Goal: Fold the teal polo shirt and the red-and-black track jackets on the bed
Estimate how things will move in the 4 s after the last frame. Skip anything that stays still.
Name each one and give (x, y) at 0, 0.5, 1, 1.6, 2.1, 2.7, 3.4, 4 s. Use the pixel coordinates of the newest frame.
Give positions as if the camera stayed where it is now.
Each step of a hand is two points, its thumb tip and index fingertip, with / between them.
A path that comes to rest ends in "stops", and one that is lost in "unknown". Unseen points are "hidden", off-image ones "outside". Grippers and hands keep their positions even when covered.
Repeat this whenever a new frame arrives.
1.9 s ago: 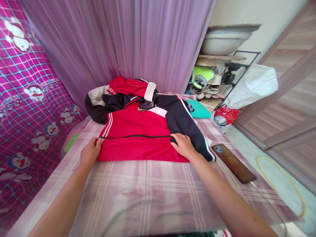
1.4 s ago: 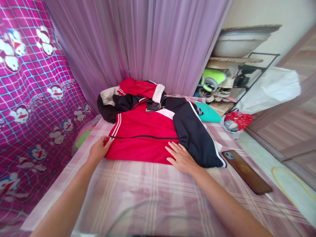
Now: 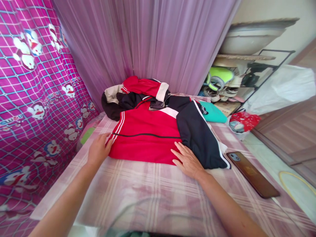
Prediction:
left hand: (115, 140)/(114, 135) (139, 154)/(139, 143) (138, 154)/(138, 143) (141, 144)/(139, 140) (146, 138)/(145, 132) (146, 141)/(146, 132) stops
right hand: (174, 159)/(170, 150) (176, 160)/(172, 150) (181, 158)/(176, 151) (185, 139)/(180, 136) (170, 114)/(167, 112) (167, 108)/(167, 107) (162, 119)/(163, 115) (161, 123)/(160, 118)

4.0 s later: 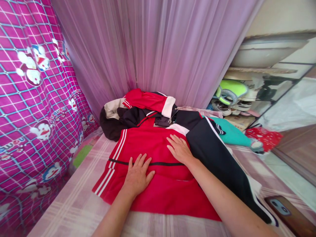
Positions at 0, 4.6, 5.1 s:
red-and-black track jacket with white collar: (168, 165) (172, 173) (173, 177)
left hand: (152, 171)/(151, 158) (109, 174)/(107, 161) (117, 180)/(116, 178)
right hand: (169, 146)/(167, 138) (243, 180)/(243, 175) (249, 184)/(244, 181)

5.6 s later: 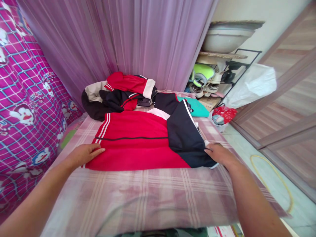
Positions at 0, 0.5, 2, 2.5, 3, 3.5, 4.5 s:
left hand: (105, 150)/(102, 153) (95, 153)/(92, 150) (122, 157)/(124, 146) (123, 157)/(124, 145) (124, 153)/(125, 144) (159, 156)/(157, 155) (160, 158)/(157, 154)
right hand: (205, 150)/(206, 153) (204, 149)/(207, 154) (176, 102)/(179, 101) (172, 94)/(172, 87) (202, 148)/(207, 154) (217, 143)/(210, 143) (218, 146)/(214, 147)

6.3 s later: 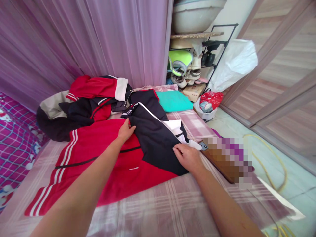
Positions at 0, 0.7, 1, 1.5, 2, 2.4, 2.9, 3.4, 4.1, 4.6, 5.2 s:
left hand: (135, 127)/(131, 120) (130, 111)/(127, 111) unknown
right hand: (175, 148)/(174, 151) (174, 148)/(174, 151) (175, 149)/(172, 145) (176, 148)/(173, 143) (152, 145)/(147, 141) (145, 142)/(146, 139) (152, 156)/(150, 147) (162, 161)/(161, 150) (179, 152)/(174, 148) (178, 144)/(175, 144) (181, 144)/(176, 143)

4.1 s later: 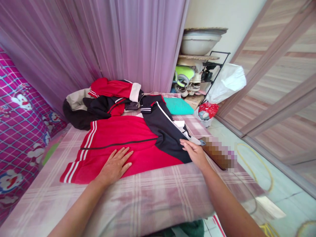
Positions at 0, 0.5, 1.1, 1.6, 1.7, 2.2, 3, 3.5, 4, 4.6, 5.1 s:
red-and-black track jacket with white collar: (138, 142) (138, 142) (138, 142) (140, 142) (140, 142) (145, 138) (137, 144) (134, 146) (133, 144) stops
left hand: (130, 164)/(133, 153) (130, 164)/(133, 152) (137, 133)/(137, 129) (150, 114)/(147, 107) (150, 114)/(147, 108) (136, 98)/(134, 96) (83, 145)/(87, 143) (83, 164)/(84, 164) (122, 153)/(120, 144) (124, 154)/(122, 144) (117, 152)/(113, 143)
right hand: (183, 142)/(179, 141) (183, 136)/(180, 137) (185, 138)/(181, 138) (183, 137)/(180, 138) (183, 137)/(180, 138) (187, 138)/(183, 136) (193, 150)/(189, 148) (193, 155)/(187, 152) (128, 154)/(129, 144) (162, 150)/(160, 142) (181, 148)/(180, 147)

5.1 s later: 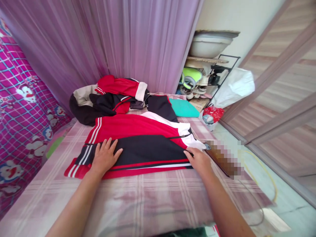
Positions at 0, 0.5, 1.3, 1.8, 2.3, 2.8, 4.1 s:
left hand: (121, 150)/(117, 140) (105, 149)/(101, 141) (110, 149)/(109, 142) (120, 151)/(116, 141) (119, 151)/(116, 141) (120, 150)/(116, 140) (138, 154)/(138, 145)
right hand: (185, 150)/(184, 149) (175, 145)/(178, 143) (168, 142)/(168, 133) (154, 145)/(155, 135) (164, 153)/(162, 142) (182, 155)/(178, 146) (149, 152)/(148, 144)

